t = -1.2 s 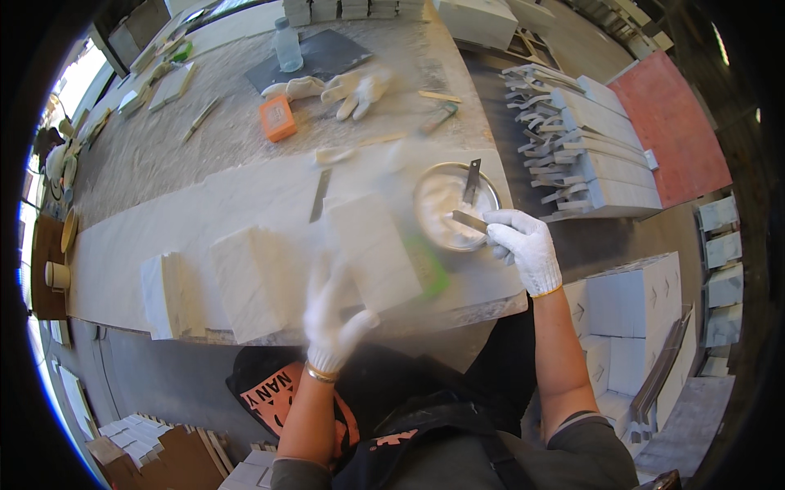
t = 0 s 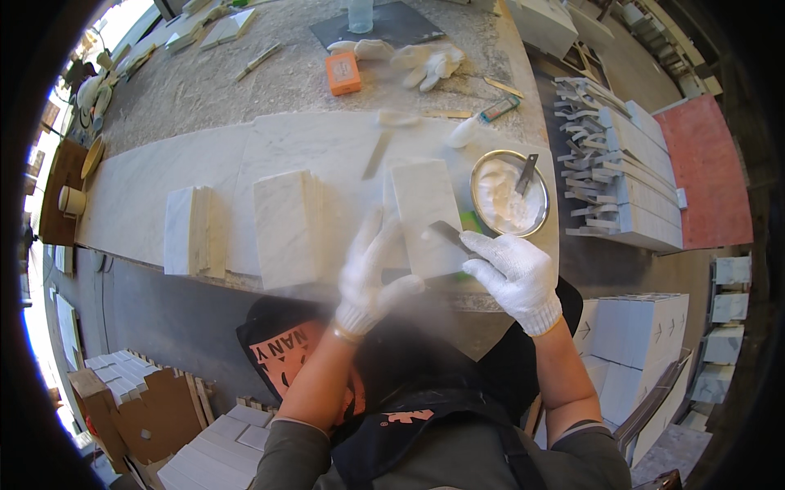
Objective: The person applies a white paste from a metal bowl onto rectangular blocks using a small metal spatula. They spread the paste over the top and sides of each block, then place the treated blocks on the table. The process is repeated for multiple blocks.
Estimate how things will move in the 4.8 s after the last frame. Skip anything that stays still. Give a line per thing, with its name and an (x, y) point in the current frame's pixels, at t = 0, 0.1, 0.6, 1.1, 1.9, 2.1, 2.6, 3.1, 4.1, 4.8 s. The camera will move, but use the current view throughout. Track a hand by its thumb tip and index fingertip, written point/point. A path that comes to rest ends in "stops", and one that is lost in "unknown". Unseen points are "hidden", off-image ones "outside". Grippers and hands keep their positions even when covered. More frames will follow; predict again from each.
small flat metal spatula: (451, 236) (451, 237) (454, 250) (445, 243) (450, 251) (491, 227) (530, 222) stops
small white squeeze bottle: (462, 134) (462, 134) (462, 134) (462, 134) (462, 134) (462, 134) (462, 134) (462, 134) (468, 235) (455, 242)
right hand: (475, 260)/(470, 236) (474, 263)/(467, 238) (484, 268)/(471, 247) (477, 264)/(465, 243) (485, 269)/(470, 249) (518, 257)/(514, 230) (535, 215)/(545, 203) (482, 147)/(482, 105) (477, 259)/(467, 223) (477, 252)/(457, 231)

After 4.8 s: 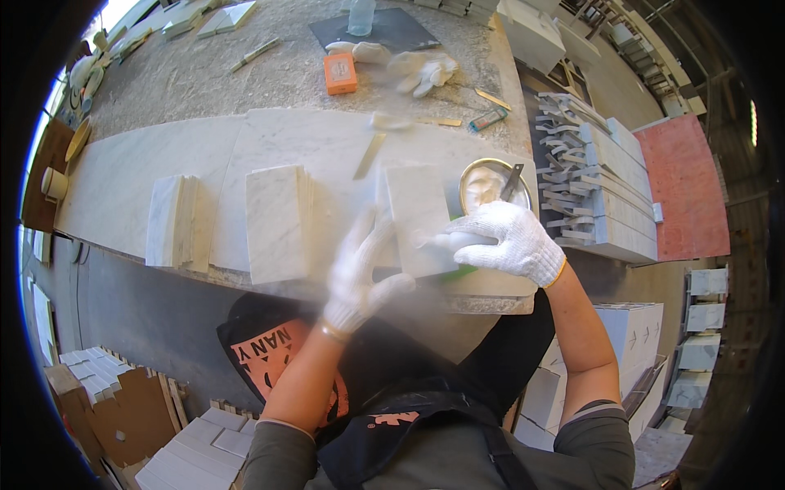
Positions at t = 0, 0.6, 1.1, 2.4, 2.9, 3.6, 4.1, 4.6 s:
small white squeeze bottle: (446, 243) (444, 241) (443, 241) (485, 133) (448, 141) stops
white rectangular marble tile: (420, 220) (420, 220) (420, 220) (420, 220) (420, 220) (422, 219) (512, 187) (535, 179)
right hand: (466, 254)/(447, 233) (466, 253)/(444, 232) (465, 252)/(445, 232) (482, 151)/(482, 132) (456, 148)/(450, 134) (432, 249)/(435, 250) (533, 224)/(530, 220) (548, 209)/(551, 208)

